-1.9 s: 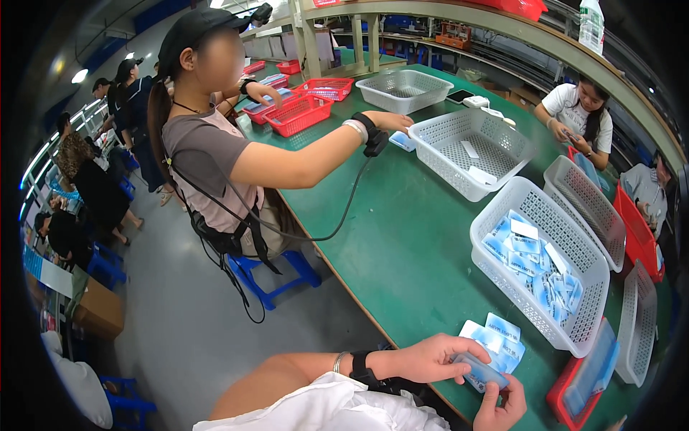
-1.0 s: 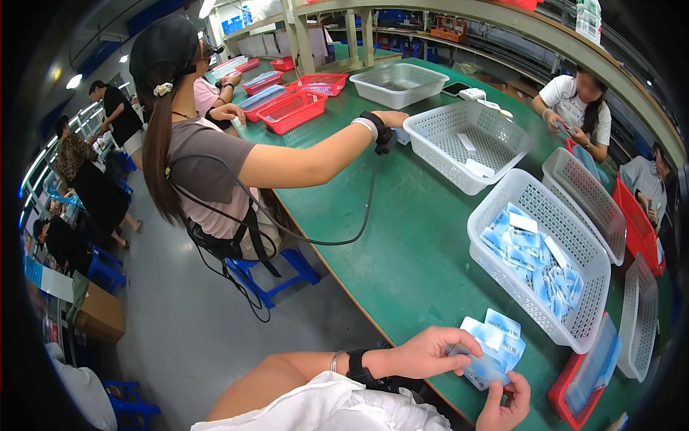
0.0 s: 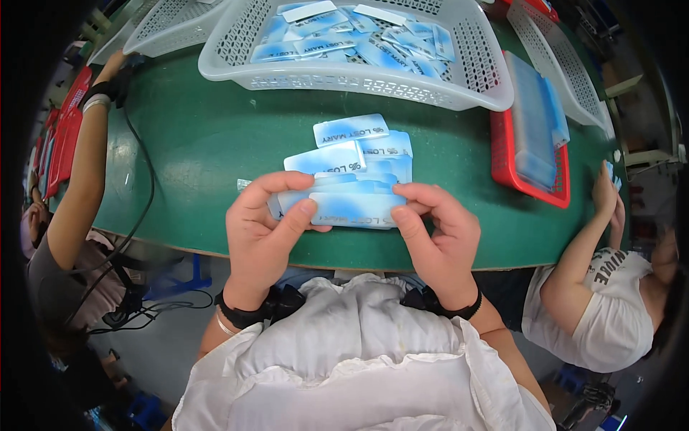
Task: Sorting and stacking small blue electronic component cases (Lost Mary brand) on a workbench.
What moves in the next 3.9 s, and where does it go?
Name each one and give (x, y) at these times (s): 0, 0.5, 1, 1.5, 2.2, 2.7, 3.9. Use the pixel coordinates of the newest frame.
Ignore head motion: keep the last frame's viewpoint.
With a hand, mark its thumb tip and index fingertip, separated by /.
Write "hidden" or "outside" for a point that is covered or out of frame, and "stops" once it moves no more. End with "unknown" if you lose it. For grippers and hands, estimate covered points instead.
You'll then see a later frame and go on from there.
small bunch of blue Lost Mary panels: (339, 205) (311, 203) (307, 202) (302, 201) (298, 180) (307, 181) (306, 194)
blue Lost Mary panel: hidden (363, 212) (367, 215) (368, 205) (376, 210) (360, 215) (365, 229)
right hand: (395, 210)/(399, 191) (406, 202)/(404, 191) (408, 203)/(404, 195) (408, 203)/(410, 194) (415, 202)/(418, 201) (390, 217)/(404, 193) (395, 194)/(396, 183)

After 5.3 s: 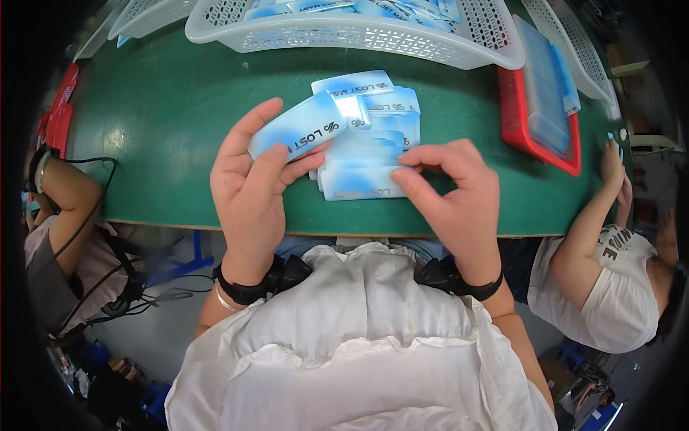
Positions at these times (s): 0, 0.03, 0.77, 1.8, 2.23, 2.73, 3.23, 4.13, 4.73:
small bunch of blue Lost Mary panels: (296, 129) (295, 130) (299, 147) (294, 129) (318, 139) (330, 158) (329, 153) (366, 166) (376, 182)
blue Lost Mary panel: hidden hidden (363, 155) (374, 182) (369, 202) (369, 202) (369, 202) hidden hidden
blue Lost Mary panel: hidden hidden hidden hidden (381, 168) (382, 176) (380, 173) (381, 197) hidden
left hand: (282, 142)/(278, 103) (282, 143)/(277, 101) (293, 148)/(298, 111) (274, 138)/(280, 104) (315, 146)/(311, 110) (338, 168)/(324, 122) (336, 164)/(326, 119) (339, 175)/(336, 126) (331, 182)/(338, 154)
right hand: (405, 165)/(410, 144) (404, 167)/(411, 144) (404, 137)/(400, 127) (408, 167)/(411, 160) (416, 154)/(415, 148) (374, 157)/(401, 165) (376, 160)/(394, 164) (410, 158)/(407, 141) (420, 161)/(409, 152)

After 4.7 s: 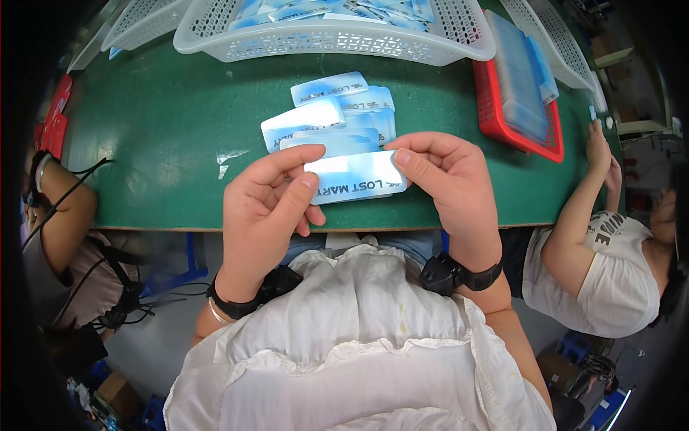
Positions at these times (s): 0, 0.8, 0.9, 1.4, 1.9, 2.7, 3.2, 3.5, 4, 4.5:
left hand: (311, 178)/(318, 151) (313, 160)/(319, 144) (303, 158)/(313, 144) (298, 163)/(309, 146) (303, 158)/(311, 143) (323, 181)/(321, 155) (318, 184)/(319, 160) (316, 183)/(319, 158) (316, 183)/(318, 158) (312, 191)/(308, 160)

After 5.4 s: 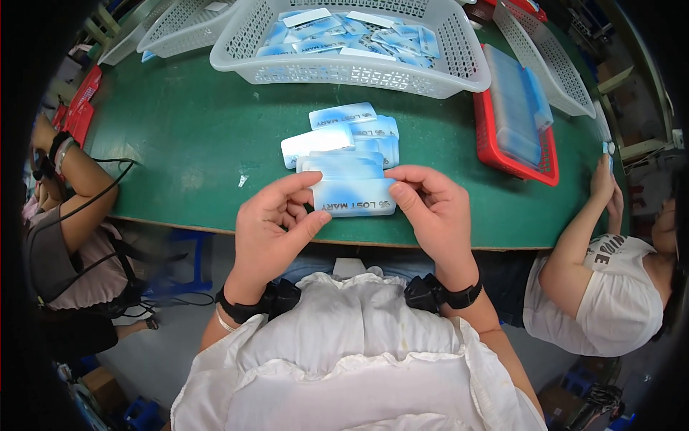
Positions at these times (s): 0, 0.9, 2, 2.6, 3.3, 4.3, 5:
stack of blue Lost Mary panels: (344, 149) (344, 149) (347, 163) (351, 164) (356, 172) (358, 161) (364, 163)
left hand: (323, 215)/(316, 175) (329, 225)/(318, 196) (334, 208)/(324, 129) (337, 205)/(336, 146) (349, 216)/(352, 169) (350, 200)/(359, 162) (358, 200)/(361, 160)
right hand: (393, 186)/(389, 175) (393, 210)/(398, 168) (377, 195)/(378, 143) (374, 195)/(381, 131) (382, 212)/(375, 169) (366, 149)/(347, 115) (376, 157)/(369, 127)

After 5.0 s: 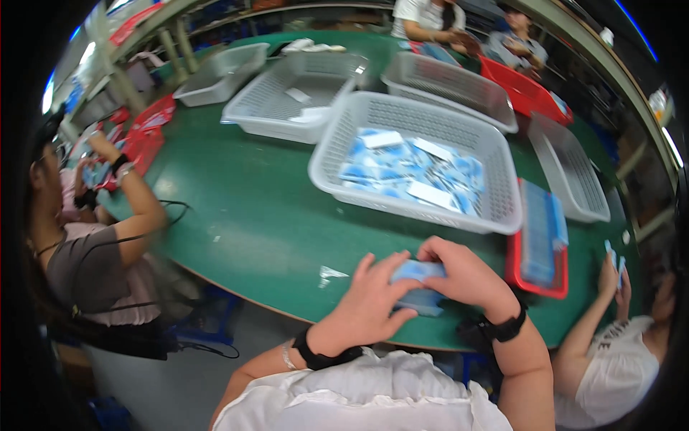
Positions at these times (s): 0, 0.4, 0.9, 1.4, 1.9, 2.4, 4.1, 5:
stack of blue Lost Mary panels: (420, 286) (426, 290) (426, 291) (428, 294) (427, 310) (425, 299) (414, 375) (400, 381)
left hand: (412, 313)/(419, 284) (416, 311)/(422, 270) (417, 313)/(420, 267) (418, 313)/(424, 281) (414, 322)/(436, 295) (410, 315)/(431, 279) (416, 400)/(421, 382) (407, 399)/(416, 375)
right hand: (429, 281)/(427, 257) (430, 284)/(432, 266) (428, 285)/(429, 270) (437, 305)/(435, 262) (426, 319)/(432, 274) (425, 310)/(445, 266) (413, 381)/(404, 349) (411, 373)/(396, 354)

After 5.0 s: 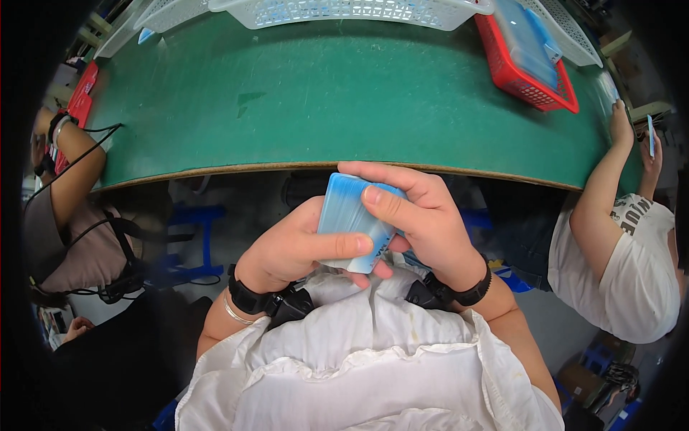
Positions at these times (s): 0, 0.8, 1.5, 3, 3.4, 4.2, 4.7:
stack of blue Lost Mary panels: (357, 221) (354, 212) (366, 214) (356, 207) (354, 207) (359, 211) (361, 214)
left hand: (372, 249)/(387, 215) (369, 242)/(384, 203) (373, 234)/(398, 207) (364, 221)/(385, 208) (361, 215)/(384, 209) (364, 227)/(380, 210) (354, 219)/(383, 220)
right hand: (366, 197)/(343, 178) (370, 193)/(369, 173) (391, 178)/(383, 173) (379, 184)/(374, 171) (380, 184)/(376, 172) (379, 182)/(377, 180) (385, 181)/(374, 178)

